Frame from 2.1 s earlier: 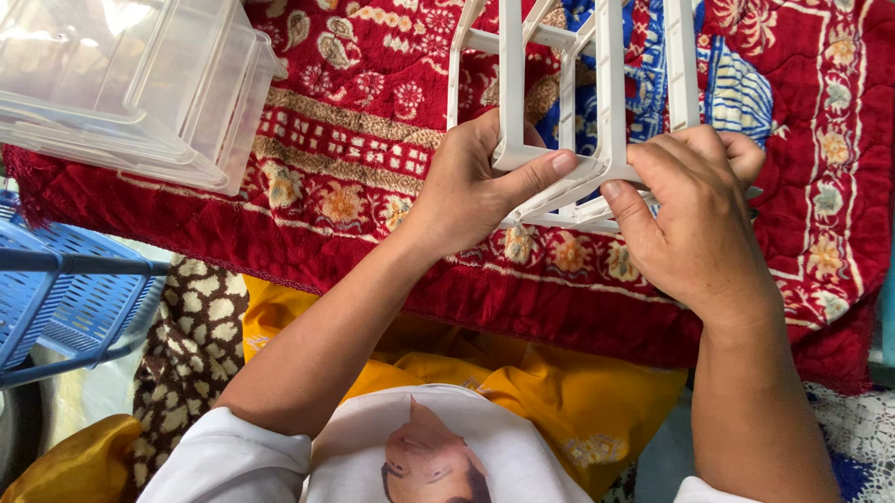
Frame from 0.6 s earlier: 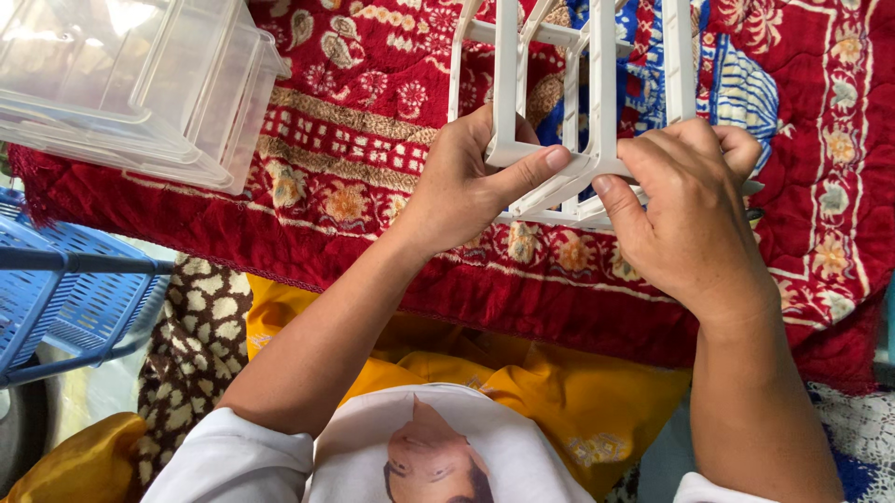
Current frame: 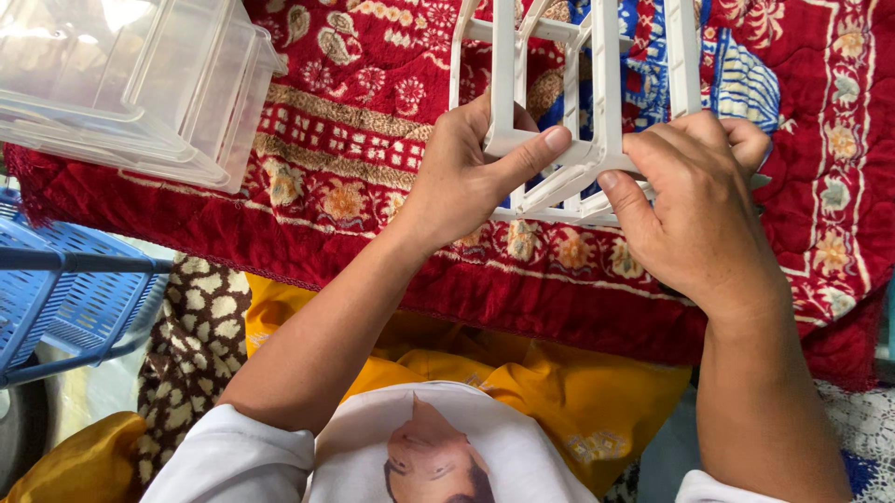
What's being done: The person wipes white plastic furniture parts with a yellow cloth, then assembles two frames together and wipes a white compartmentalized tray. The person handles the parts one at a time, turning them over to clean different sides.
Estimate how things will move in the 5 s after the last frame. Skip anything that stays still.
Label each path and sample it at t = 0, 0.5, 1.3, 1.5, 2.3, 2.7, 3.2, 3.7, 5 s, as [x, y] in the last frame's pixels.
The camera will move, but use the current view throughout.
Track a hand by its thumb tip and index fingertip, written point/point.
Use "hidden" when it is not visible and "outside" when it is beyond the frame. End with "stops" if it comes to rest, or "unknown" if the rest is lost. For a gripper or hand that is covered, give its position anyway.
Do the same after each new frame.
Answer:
white plastic single-tier frame: [492, 59] [493, 59] [491, 61] [494, 61] [504, 60] [501, 57] [445, 77] [445, 124] [453, 59]
white plastic two-tier frame: [624, 73] [624, 72] [621, 72] [626, 73] [635, 69] [639, 74] [615, 64] [640, 64] [685, 61]
left hand: [558, 141]/[539, 151] [560, 147]/[537, 154] [558, 159]/[531, 159] [554, 161]/[528, 161] [514, 134]/[509, 90] [502, 95]/[489, 56] [391, 137]/[403, 113] [383, 183]/[393, 171] [431, 180]/[431, 151]
right hand: [599, 178]/[616, 168] [596, 176]/[616, 166] [588, 179]/[607, 173] [586, 179]/[605, 175] [589, 195]/[617, 165] [795, 95]/[735, 91] [662, 104]/[619, 72] [622, 135]/[606, 102] [638, 170]/[631, 165]

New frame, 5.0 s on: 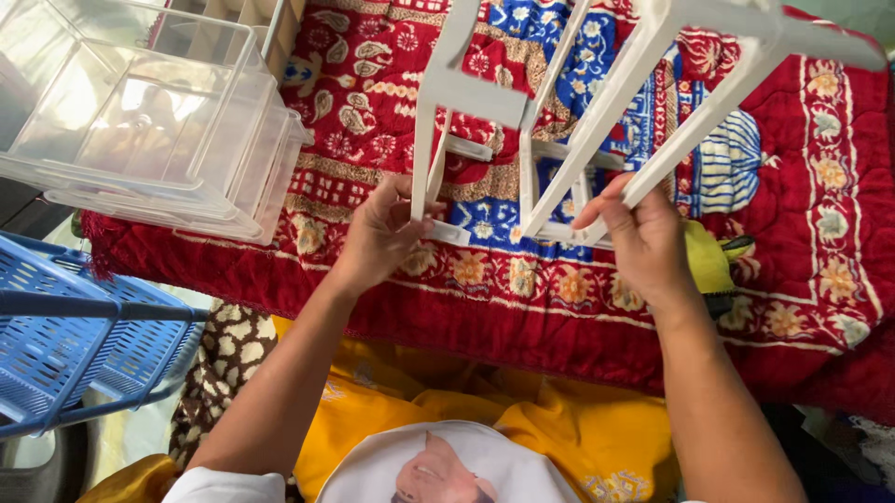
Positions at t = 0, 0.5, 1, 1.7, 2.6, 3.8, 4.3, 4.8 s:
white plastic single-tier frame: [441, 119] [458, 122] [467, 108] [448, 92] [454, 106] [459, 110] stops
white plastic two-tier frame: [636, 105] [632, 130] [645, 123] [631, 95] [618, 95] [617, 101] [616, 107] [613, 108]
left hand: [428, 221]/[426, 195] [461, 257]/[438, 193] [488, 147]/[482, 147] [485, 202]/[467, 125] [500, 202]/[485, 126] [512, 204]/[482, 129] [500, 213]/[473, 136] [513, 228]/[488, 179]
right hand: [608, 199]/[604, 195] [573, 254]/[578, 238] [631, 224]/[682, 145] [552, 237]/[575, 199] [555, 230]/[572, 195] [553, 235]/[568, 198] [547, 250]/[567, 205] [544, 248]/[559, 209]

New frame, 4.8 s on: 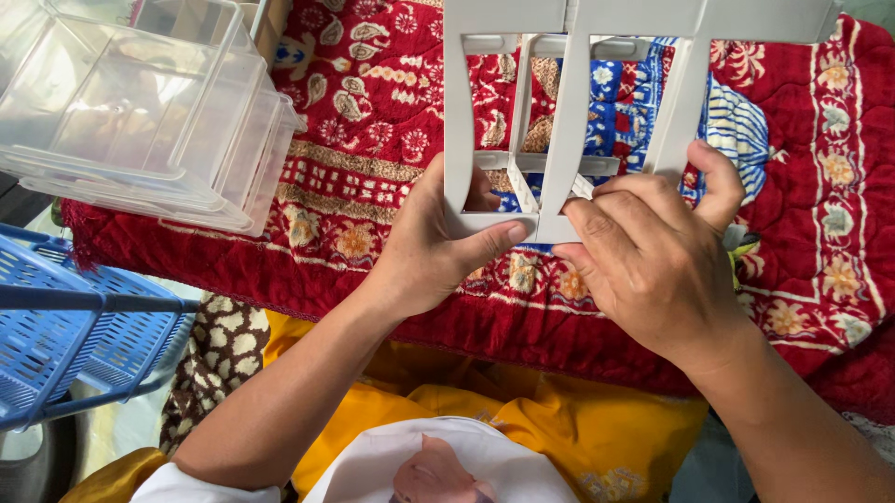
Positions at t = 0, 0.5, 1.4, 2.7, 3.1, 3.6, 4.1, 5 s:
white plastic single-tier frame: [461, 109] [460, 109] [481, 134] [460, 108] [454, 121] [451, 133] stops
white plastic two-tier frame: [625, 105] [623, 105] [643, 128] [584, 121] [570, 129] [566, 138] stops
left hand: [521, 227]/[496, 177] [521, 225]/[493, 176] [527, 258]/[507, 190] [496, 225]/[478, 168] [498, 250]/[480, 186] [504, 245]/[481, 192] [509, 247]/[484, 195] [509, 247]/[481, 201]
right hand: [552, 248]/[568, 209] [547, 247]/[565, 204] [551, 230]/[581, 245] [565, 240]/[581, 207] [555, 249]/[567, 233] [551, 245]/[571, 233] stops

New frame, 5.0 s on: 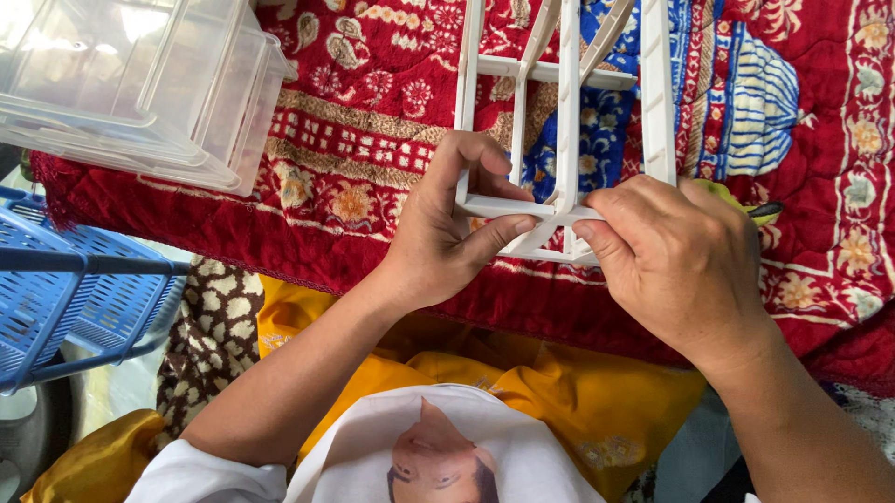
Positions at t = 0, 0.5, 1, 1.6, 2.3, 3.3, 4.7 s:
white plastic single-tier frame: [473, 84] [476, 80] [480, 72] [543, 32] outside [483, 7] [478, 59]
white plastic two-tier frame: [607, 92] [609, 89] [613, 81] [683, 98] outside [672, 30] [677, 70]
left hand: [531, 223]/[504, 170] [532, 224]/[503, 177] [535, 231]/[512, 174] [521, 211]/[497, 69] [469, 156]/[479, 111] [484, 166]/[492, 131] [517, 199]/[501, 177]
right hand: [574, 221]/[597, 211] [572, 227]/[597, 210] [574, 234]/[594, 218] [704, 105]/[691, 79] [588, 150]/[604, 125] [615, 249]/[671, 222] [564, 227]/[598, 181]

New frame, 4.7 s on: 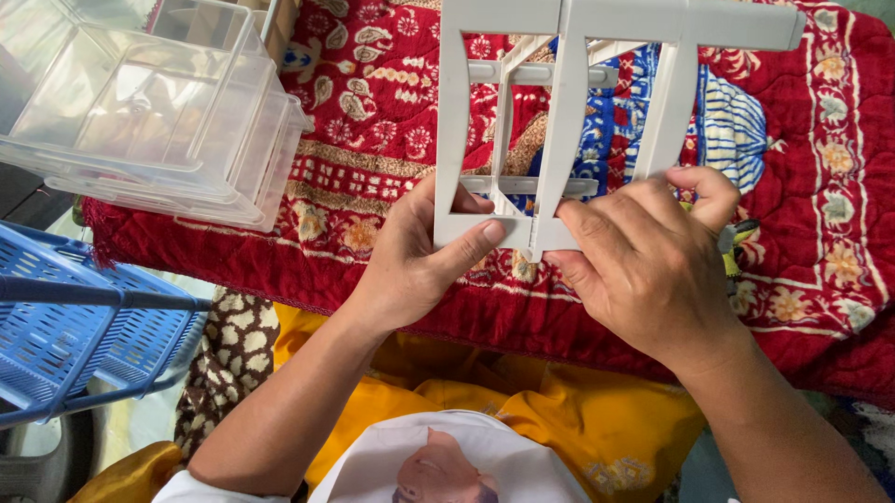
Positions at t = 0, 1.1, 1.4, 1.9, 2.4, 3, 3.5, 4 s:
white plastic single-tier frame: [456, 119] [455, 120] [460, 124] [465, 127] [469, 137] [468, 139] [462, 138] [451, 104]
white plastic two-tier frame: [615, 119] [611, 120] [612, 123] [620, 124] [626, 135] [623, 137] [621, 138] [587, 100]
left hand: [497, 229]/[483, 212] [502, 234]/[491, 205] [501, 237]/[493, 205] [504, 241]/[495, 207] [509, 250]/[498, 217] [510, 252]/[501, 217] [504, 254]/[496, 219] [494, 249]/[467, 208]
right hand: [541, 252]/[565, 210] [536, 255]/[557, 214] [537, 256]/[555, 217] [519, 288]/[570, 234] [549, 231]/[576, 247] [546, 243]/[564, 238] [546, 273]/[555, 234] [527, 236]/[533, 225]

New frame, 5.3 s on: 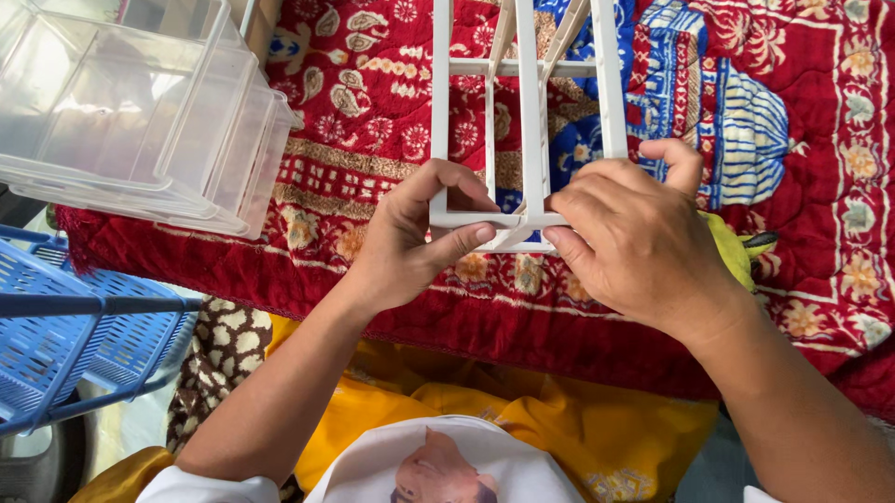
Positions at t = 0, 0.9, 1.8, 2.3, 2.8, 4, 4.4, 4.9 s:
white plastic single-tier frame: [443, 98] [441, 110] [419, 219] [491, 167] [515, 166] [645, 109] [651, 102] [651, 102]
white plastic two-tier frame: [566, 98] [568, 113] [545, 150] [543, 137] [555, 119] [702, 56] [694, 56] [694, 56]
left hand: [491, 233]/[480, 199] [496, 239]/[464, 223] [358, 164]/[389, 144] [361, 138]/[397, 148] [415, 177]/[436, 151] [563, 108]/[557, 59] [358, 109]/[352, 92] [347, 115]/[341, 108]
right hand: [543, 231]/[557, 212] [539, 240]/[550, 224] [766, 118]/[793, 68] [681, 152]/[687, 111] [665, 172]/[697, 125] [840, 98]/[822, 97] [455, 111]/[448, 82] [275, 63]/[225, 30]

